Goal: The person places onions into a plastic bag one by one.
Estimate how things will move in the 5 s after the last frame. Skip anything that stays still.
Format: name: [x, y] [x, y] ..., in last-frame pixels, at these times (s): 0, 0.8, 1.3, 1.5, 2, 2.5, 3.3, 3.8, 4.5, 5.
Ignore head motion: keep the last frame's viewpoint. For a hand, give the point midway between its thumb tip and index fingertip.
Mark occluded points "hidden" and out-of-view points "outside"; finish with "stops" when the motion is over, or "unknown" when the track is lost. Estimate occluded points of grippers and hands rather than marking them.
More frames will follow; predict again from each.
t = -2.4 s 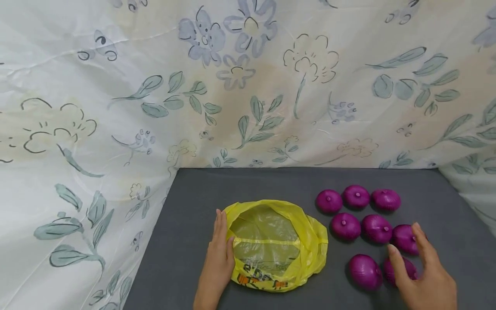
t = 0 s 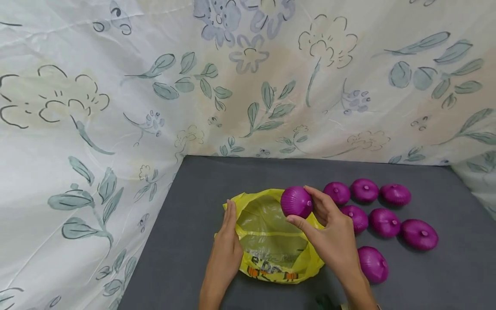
purple onion: [297, 202] [262, 211] [257, 213] [255, 213] [253, 215] stops
right hand: [299, 203] [261, 212] [255, 212] [254, 210] [249, 212] [256, 211] [300, 203] [354, 200] [448, 209] unknown

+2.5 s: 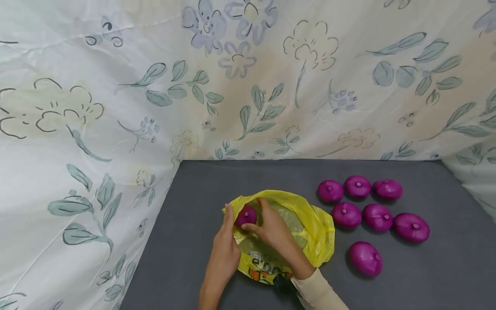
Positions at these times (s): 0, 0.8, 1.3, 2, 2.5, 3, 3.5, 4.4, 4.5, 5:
right hand: [251, 211] [290, 200] [340, 196] [431, 201] unknown

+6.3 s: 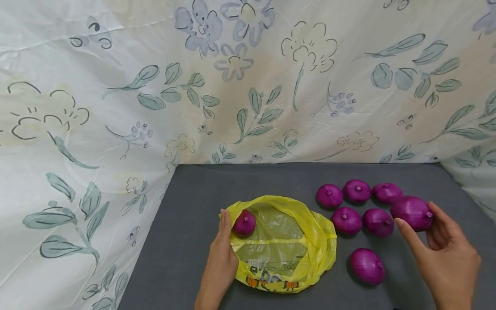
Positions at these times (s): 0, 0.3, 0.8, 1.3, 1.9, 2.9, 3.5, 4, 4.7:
purple onion: [412, 214] [402, 212] [381, 209] [350, 212] [317, 211] [290, 215] [275, 213] [271, 217] [271, 221]
right hand: [421, 212] [410, 211] [386, 208] [355, 213] [320, 213] [293, 217] [276, 214] [271, 218] [272, 221]

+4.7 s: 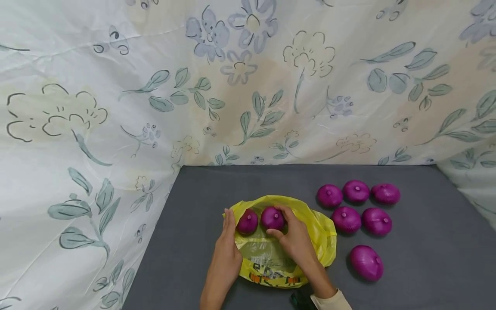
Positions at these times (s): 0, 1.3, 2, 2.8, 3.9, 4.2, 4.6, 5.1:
right hand: [274, 219] [297, 206] [335, 197] [379, 204] [415, 227] [402, 235] [388, 241] [371, 246]

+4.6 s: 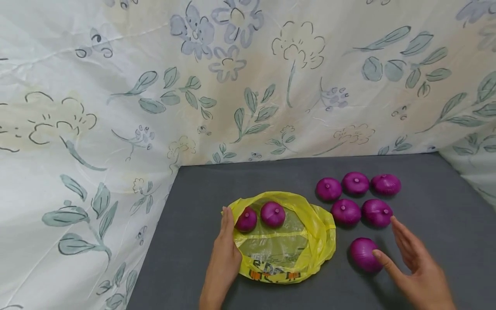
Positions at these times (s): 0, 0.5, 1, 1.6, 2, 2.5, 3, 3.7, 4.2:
purple onion: [366, 255] [366, 255] [366, 255] [366, 255] [366, 256] [366, 249] [362, 234] [355, 220] [340, 209]
right hand: [386, 235] [369, 240] [368, 245] [366, 248] [367, 249] [368, 244] [364, 229] [360, 214] [346, 206]

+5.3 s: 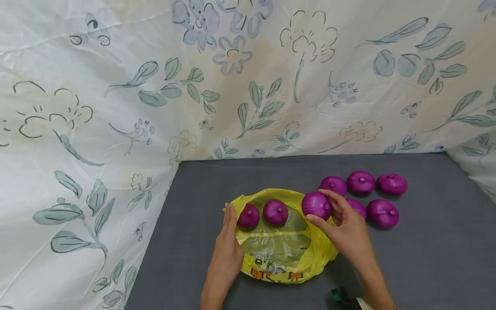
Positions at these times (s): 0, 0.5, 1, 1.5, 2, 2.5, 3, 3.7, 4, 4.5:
purple onion: [317, 207] [306, 211] [302, 211] [300, 212] [296, 214] stops
right hand: [316, 204] [305, 208] [299, 208] [296, 210] [295, 210] [296, 210] [302, 208] [336, 196] [360, 189] [397, 188]

